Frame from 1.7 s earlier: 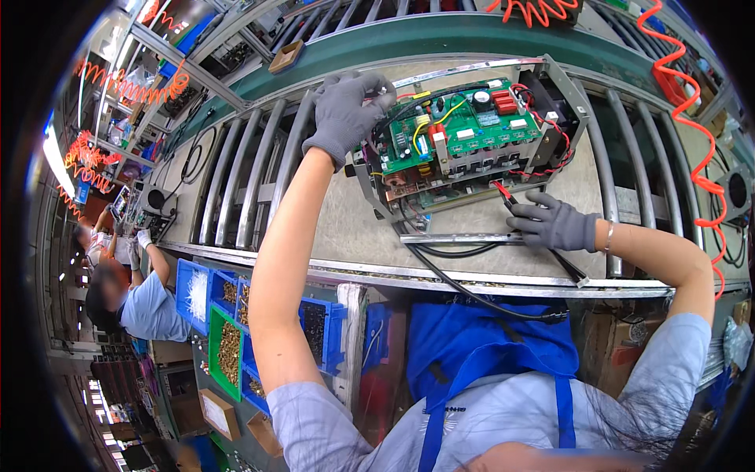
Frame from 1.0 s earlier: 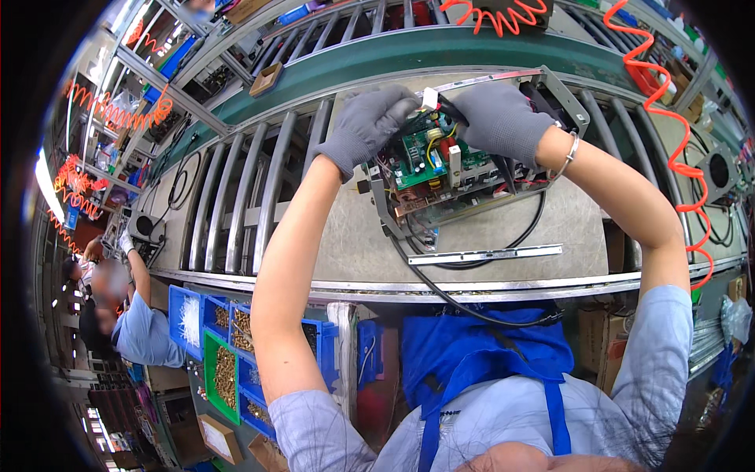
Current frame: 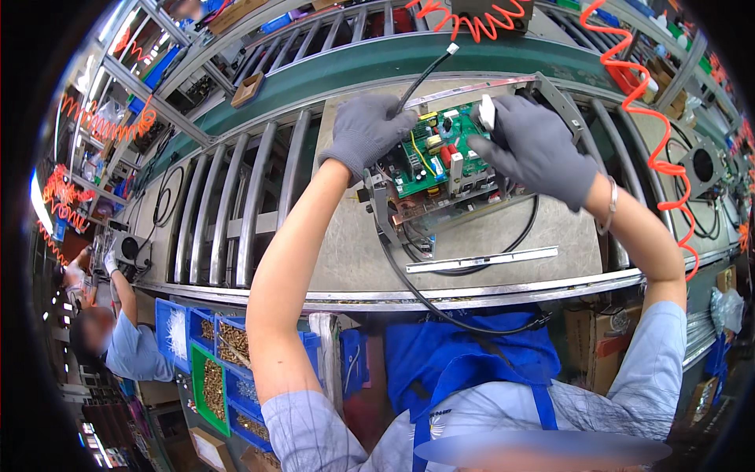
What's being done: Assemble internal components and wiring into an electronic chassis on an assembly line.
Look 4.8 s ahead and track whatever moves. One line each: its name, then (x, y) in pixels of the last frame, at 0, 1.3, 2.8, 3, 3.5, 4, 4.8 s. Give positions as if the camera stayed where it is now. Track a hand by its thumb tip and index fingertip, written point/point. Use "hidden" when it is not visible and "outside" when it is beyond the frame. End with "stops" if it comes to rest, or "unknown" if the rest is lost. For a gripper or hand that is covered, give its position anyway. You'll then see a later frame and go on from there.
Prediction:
open metal chassis with green circuit boards: (467, 156) (471, 154) (464, 159) (466, 164) (446, 157) (440, 156) (457, 152)
black sleeved harness with wide white connector: (495, 136) (511, 205) (500, 174) (498, 171) (479, 158) (455, 167) (452, 171)
thin black cable with small white plug: (421, 78) (416, 78) (425, 73) (423, 67) (396, 64) (386, 66) (381, 73)
left hand: (419, 116)/(396, 123) (422, 114)/(409, 112) (431, 108)/(421, 113) (431, 105)/(423, 109) (402, 104)/(399, 102) (390, 104)/(391, 106) (386, 98)/(388, 101)
right hand: (483, 140)/(491, 124) (499, 176)/(501, 194) (467, 167)/(475, 156) (463, 161)/(472, 156) (436, 150)/(449, 148) (432, 167)/(437, 139) (453, 189)/(439, 146)

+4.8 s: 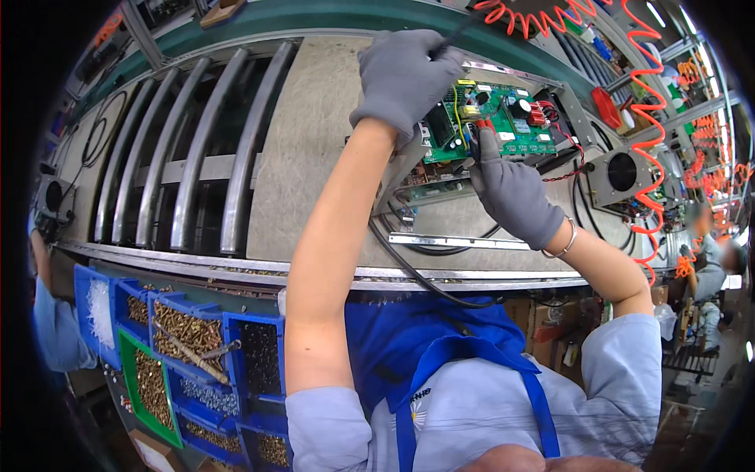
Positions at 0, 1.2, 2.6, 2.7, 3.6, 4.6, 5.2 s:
black sleeved harness with wide white connector: (478, 153) (481, 176) stops
thin black cable with small white plug: (458, 29) (459, 74) stops
left hand: (453, 56)/(441, 60) (371, 201)/(357, 178) (246, 470)/(244, 467) (249, 468)/(246, 464) (376, 239)/(373, 233) (382, 238)/(370, 233) (381, 230)/(379, 223)
right hand: (474, 172)/(482, 126) (397, 196)/(393, 208) (395, 210)/(386, 212) (396, 211)/(387, 213) (388, 219)/(386, 221) (384, 223)/(384, 228) (441, 250)/(433, 238)

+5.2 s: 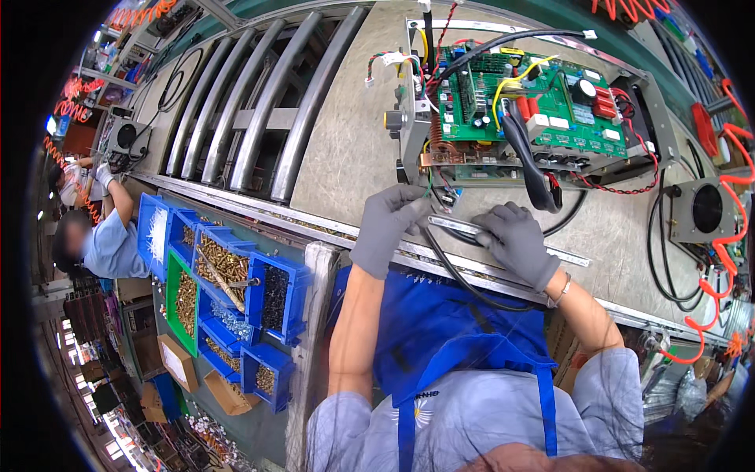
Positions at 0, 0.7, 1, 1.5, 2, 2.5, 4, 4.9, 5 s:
perforated silver metal rail: (511, 242) (540, 230) stops
small green circuit board: hidden (446, 201) (448, 196) (457, 194) (449, 198) (454, 181) (435, 194) stops
left hand: (421, 202)/(424, 194) (425, 199)/(426, 195) (431, 196)/(435, 191) (440, 198)/(437, 191) (433, 196)/(433, 193) (445, 194)/(444, 185) (424, 195)/(433, 195) (419, 192)/(430, 199) (424, 194)/(433, 205)
right hand: (486, 238)/(480, 222) (446, 210)/(445, 197) (445, 204)/(447, 184) (457, 197)/(449, 177) (457, 208)/(451, 195) (465, 178)/(455, 176) (434, 177)/(434, 173) stops

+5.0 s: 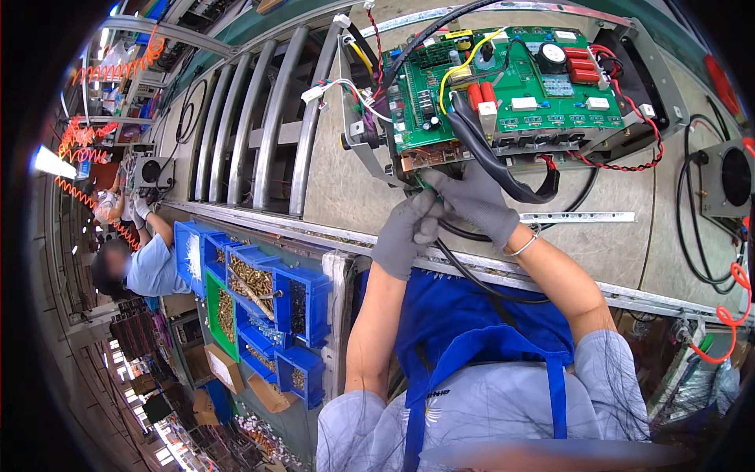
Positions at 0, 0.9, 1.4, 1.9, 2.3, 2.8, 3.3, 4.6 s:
perforated silver metal rail: (550, 218) (550, 218) (556, 221) (580, 233) stops
small green circuit board: (431, 190) (441, 181) (440, 181) (428, 174) (442, 168) (440, 167) (436, 169) (430, 173)
pneumatic screwdriver with orange coiled hose: (685, 335) (685, 335) (685, 335) (685, 335) (676, 327) (660, 371) (550, 341) (521, 316)
left hand: (422, 195)/(436, 203) (455, 186)/(449, 174) (453, 187)/(441, 170) (436, 176)/(427, 162) (436, 175)/(433, 165) (440, 170)/(432, 166) (437, 172)/(432, 166) (435, 175)/(425, 174)
right hand: (423, 174)/(427, 174) (462, 174)/(465, 164) (530, 226)/(527, 212) (633, 324)/(629, 313) (676, 318)/(678, 314) (667, 352)/(658, 340) (528, 343)/(534, 296) (521, 282)/(474, 284)

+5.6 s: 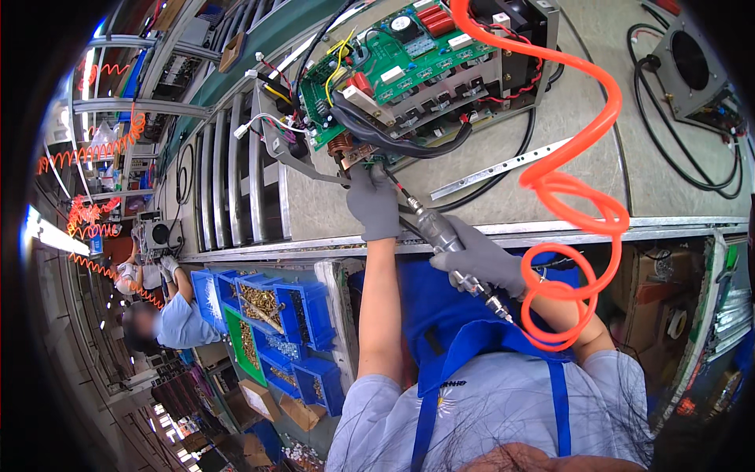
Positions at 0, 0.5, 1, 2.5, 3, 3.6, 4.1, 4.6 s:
open metal chassis with green circuit boards: (399, 85) (399, 85) (405, 82) (432, 77) (433, 76) (435, 74) (433, 70) (454, 66)
small green circuit board: (375, 165) (367, 164) (386, 164) (399, 151) (400, 151) (403, 147) hidden hidden
pneumatic screwdriver with orange coiled hose: (448, 245) (447, 243) (449, 250) (446, 255) (447, 254) (444, 256) (473, 279) (705, 208)
left hand: (376, 165)/(367, 168) (351, 187)/(306, 172) (389, 174)/(343, 143) (401, 151)/(369, 133) (404, 154)/(371, 131) (405, 149)/(375, 126) (398, 154)/(365, 129) (396, 153)/(371, 131)
right hand: (435, 262)/(432, 228) (442, 249)/(430, 234) (440, 265)/(439, 228) (429, 264)/(438, 227) (431, 261)/(438, 229) (428, 258)/(438, 223) (466, 307)/(468, 257) (716, 181)/(710, 181)

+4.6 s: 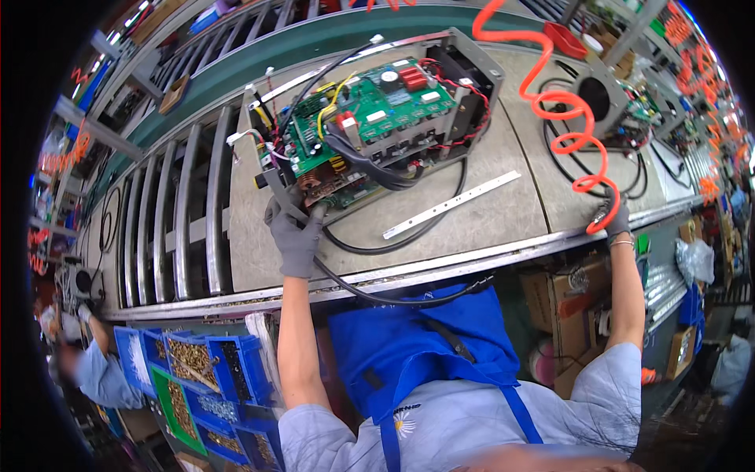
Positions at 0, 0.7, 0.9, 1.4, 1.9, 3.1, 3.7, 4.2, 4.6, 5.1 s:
open metal chassis with green circuit boards: (377, 127) (378, 129) (377, 130) (364, 140) stops
perforated silver metal rail: (453, 204) (453, 204) (453, 204) (453, 204) (455, 226) (381, 130) (390, 122) (357, 129) (341, 145) (334, 146)
left hand: (319, 209)/(298, 187) (323, 222)/(304, 218) (317, 226)/(299, 226) (348, 243)/(317, 227) (405, 250)/(408, 235) (385, 204)/(392, 184) (371, 205)/(391, 191) (347, 255)/(377, 237) (182, 365)/(173, 356) (185, 360)/(181, 353)
right hand: (611, 190)/(605, 192) (466, 132)/(472, 123) (462, 137)/(468, 132) (476, 153)/(473, 151) (463, 229)/(458, 209) (386, 140)/(370, 117) (370, 146)/(355, 129) (364, 146)/(339, 115) (421, 151)/(387, 120) (391, 195)/(362, 161)

